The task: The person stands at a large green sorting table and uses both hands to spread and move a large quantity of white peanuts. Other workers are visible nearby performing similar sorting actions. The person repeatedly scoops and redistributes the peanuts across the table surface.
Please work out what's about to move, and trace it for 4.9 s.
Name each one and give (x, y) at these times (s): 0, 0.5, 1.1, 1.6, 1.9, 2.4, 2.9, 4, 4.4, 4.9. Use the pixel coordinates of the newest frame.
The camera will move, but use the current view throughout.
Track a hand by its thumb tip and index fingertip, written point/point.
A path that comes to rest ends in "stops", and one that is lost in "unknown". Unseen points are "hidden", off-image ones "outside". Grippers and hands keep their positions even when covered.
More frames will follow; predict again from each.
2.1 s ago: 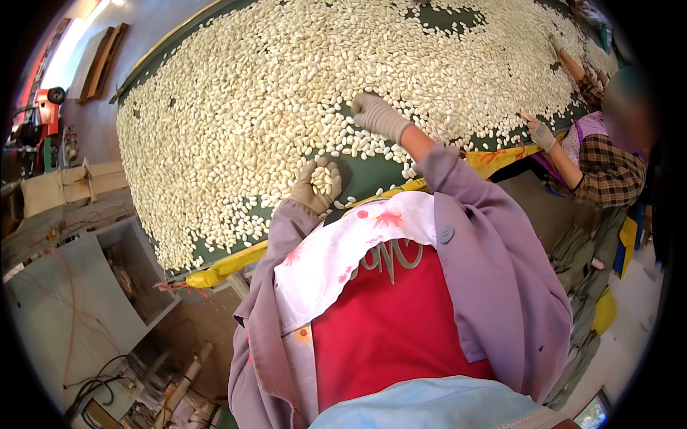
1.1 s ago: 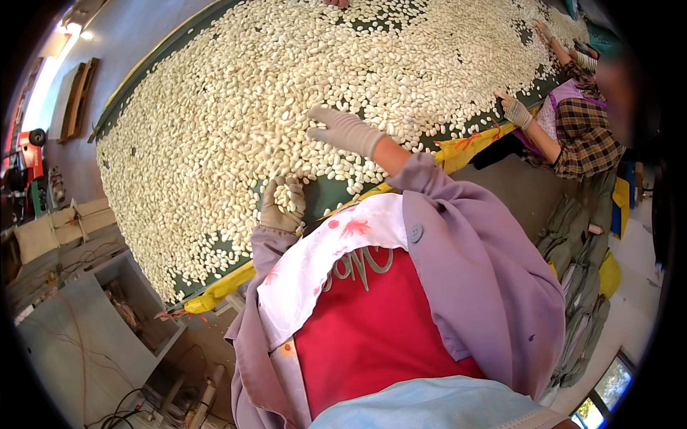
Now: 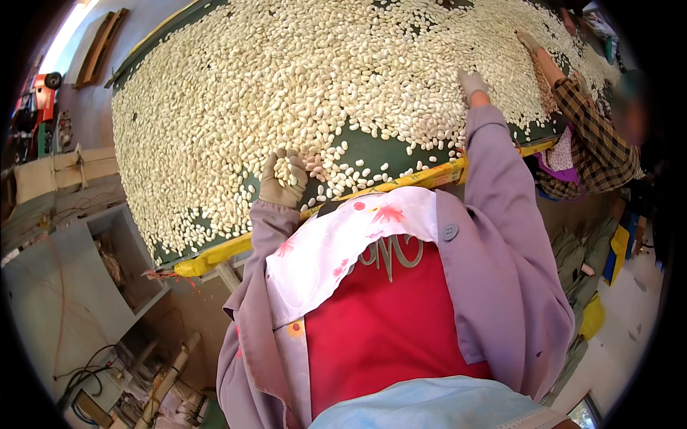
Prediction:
handful of white peanuts: (284, 172) (299, 169) (330, 161) (337, 155) (346, 152) (366, 147) (404, 145) (437, 138) (443, 133) (460, 130)
large spread of white peanuts: (295, 86) (302, 85) (319, 75) (334, 76) (337, 74) (370, 67) (389, 63) (405, 57) (437, 52) (429, 60)
left hand: (272, 154)/(279, 152) (284, 152)/(293, 150) (319, 141)/(329, 140) (325, 136)/(333, 136) (334, 134)/(341, 132) (355, 126)/(365, 124) (395, 123)/(412, 127) (431, 118)/(441, 121) (435, 114)/(446, 116) (454, 110)/(464, 113)
right hand: (455, 67)/(467, 69) (373, 87)/(372, 85) (463, 107)/(479, 102) (477, 72)/(485, 66) (485, 67)/(497, 68) (456, 79)/(455, 81) (433, 117)/(430, 115) (441, 76)/(439, 77) (464, 107)/(456, 100) (522, 87)/(518, 85)

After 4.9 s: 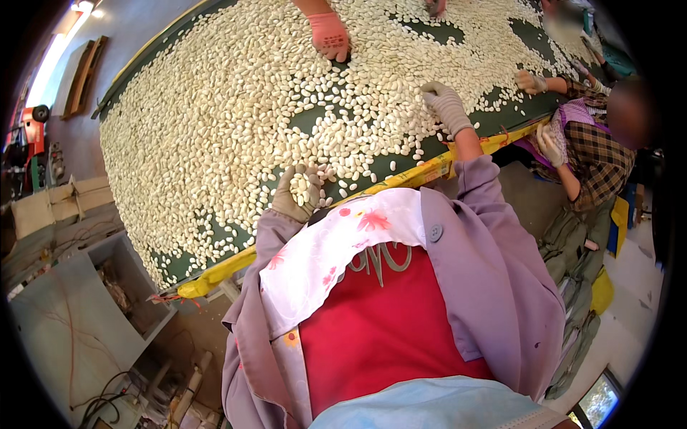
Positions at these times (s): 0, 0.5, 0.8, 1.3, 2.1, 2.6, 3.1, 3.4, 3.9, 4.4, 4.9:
handful of white peanuts: (299, 188) (317, 182) (331, 180) (348, 170) (369, 157) (379, 150) (388, 145) (402, 139) (410, 135) (427, 125) (464, 111)
large spread of white peanuts: (277, 105) (283, 103) (291, 98) (308, 92) (323, 76) (333, 72) (346, 68) (342, 65) (354, 57) (358, 55) (341, 50)
left hand: (290, 166)/(305, 165) (310, 159)/(331, 159) (321, 156)/(339, 154) (339, 146)/(360, 147) (358, 135)/(372, 137) (366, 130)/(377, 130) (376, 125)/(387, 124) (390, 117)/(409, 117) (399, 116)/(409, 113) (414, 107)/(422, 105) (459, 46)/(456, 41)
right hand: (419, 93)/(417, 89) (378, 102)/(376, 97) (369, 119)/(368, 114) (390, 146)/(383, 144) (387, 74)/(395, 57) (431, 101)/(438, 98) (426, 88)/(420, 76) (482, 51)/(487, 47) (423, 69)/(413, 55) (455, 86)/(453, 73) (469, 45)/(451, 36)

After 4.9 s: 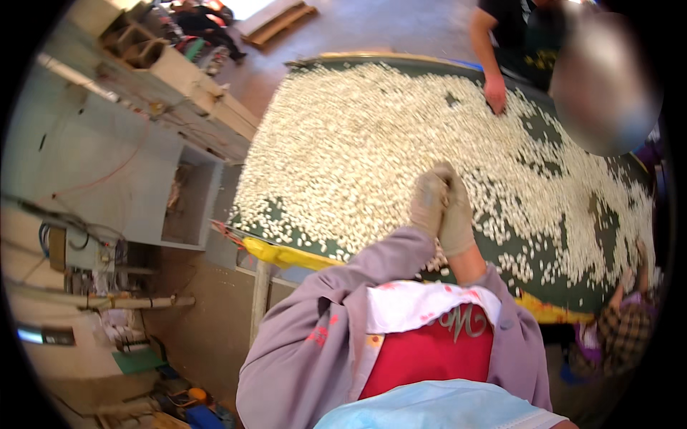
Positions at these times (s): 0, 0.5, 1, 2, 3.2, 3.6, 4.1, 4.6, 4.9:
handful of white peanuts: (442, 252) (485, 261) (523, 269) (522, 398) hidden hidden hidden hidden hidden
left hand: (440, 182)/(446, 176) (498, 237)/(505, 214) (433, 279)/(423, 279) (454, 268)/(447, 270) (488, 275)/(478, 275) (500, 274)/(490, 274) (506, 276)/(495, 278) (517, 277)/(506, 278) (518, 281)/(507, 281)
right hand: (450, 183)/(440, 169) (475, 206)/(465, 203) (530, 252)/(524, 251) (534, 397)/(535, 388) (600, 312)/(601, 323) (605, 308)/(603, 321) (610, 303)/(605, 318) stops

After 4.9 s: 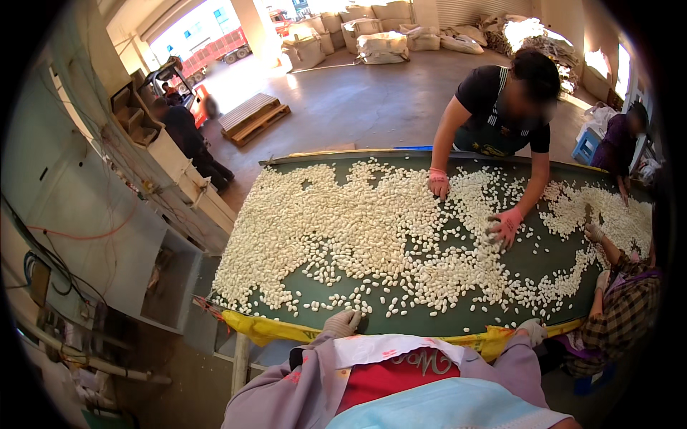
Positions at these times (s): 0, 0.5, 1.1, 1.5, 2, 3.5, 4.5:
large spread of white peanuts: (370, 231) (370, 231) (370, 231) (406, 236) (408, 232) (463, 235) (475, 232)
left hand: (360, 317)/(354, 319) (372, 316)/(367, 319) (385, 317)/(377, 323) (375, 281)/(363, 266) (451, 253)/(438, 239) (423, 287)/(410, 274) (427, 285)/(414, 273)
right hand: (540, 319)/(543, 336) (547, 318)/(550, 336) (554, 319)/(558, 336) (558, 318)/(562, 333) (564, 319)/(565, 331) (577, 313)/(581, 324) (587, 311)/(586, 319)

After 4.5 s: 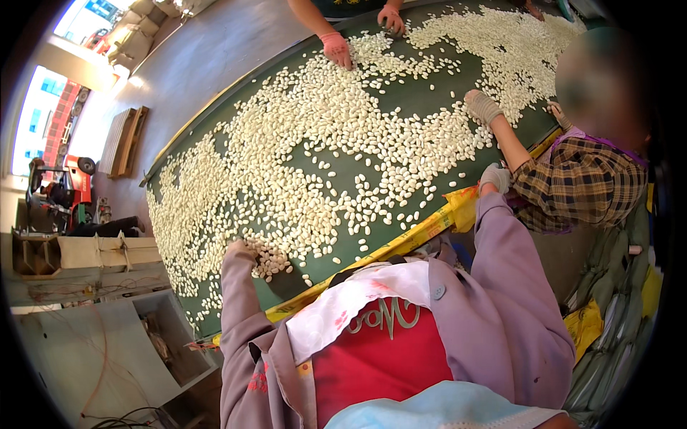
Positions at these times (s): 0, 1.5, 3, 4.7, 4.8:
large spread of white peanuts: (290, 156) (334, 131) (353, 110) (413, 97) (414, 96)
left hand: (256, 251)/(241, 246) (372, 182)/(370, 155) (425, 137)/(417, 131) (418, 171)/(420, 167) (408, 188)/(409, 182)
right hand: (497, 165)/(501, 172) (511, 150)/(525, 160) (528, 140)/(540, 149) (543, 129)/(551, 137) (543, 129)/(551, 137)

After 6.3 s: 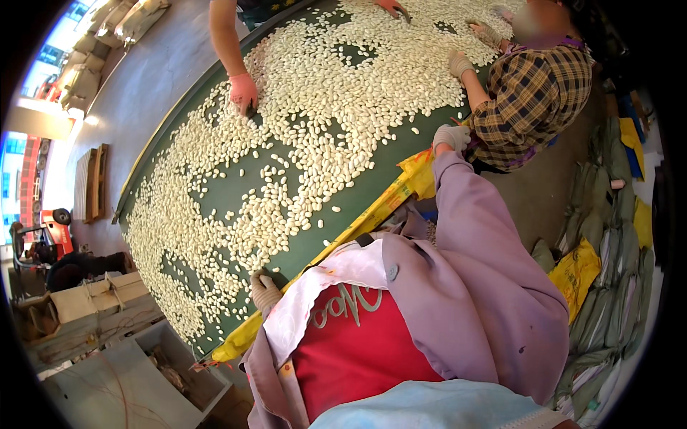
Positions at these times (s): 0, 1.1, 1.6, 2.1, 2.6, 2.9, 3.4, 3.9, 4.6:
large spread of white peanuts: (284, 134) (284, 134) (284, 134) (284, 134) (284, 134) (284, 134) (330, 91) (338, 83) (355, 81)
left hand: (262, 277)/(261, 273) (281, 259)/(280, 256) (289, 251)/(287, 247) (299, 243)/(297, 240) (305, 235)/(302, 232) (311, 231)/(305, 230) (320, 225)/(315, 223) (328, 215)/(321, 214) (343, 199)/(337, 199)
right hand: (450, 128)/(465, 132) (462, 113)/(474, 118) (466, 108)/(481, 116) (467, 104)/(479, 108) (478, 101)/(490, 106) (474, 94)/(485, 83) (367, 77)/(370, 64) (409, 86)/(409, 86) (428, 68)/(423, 67)

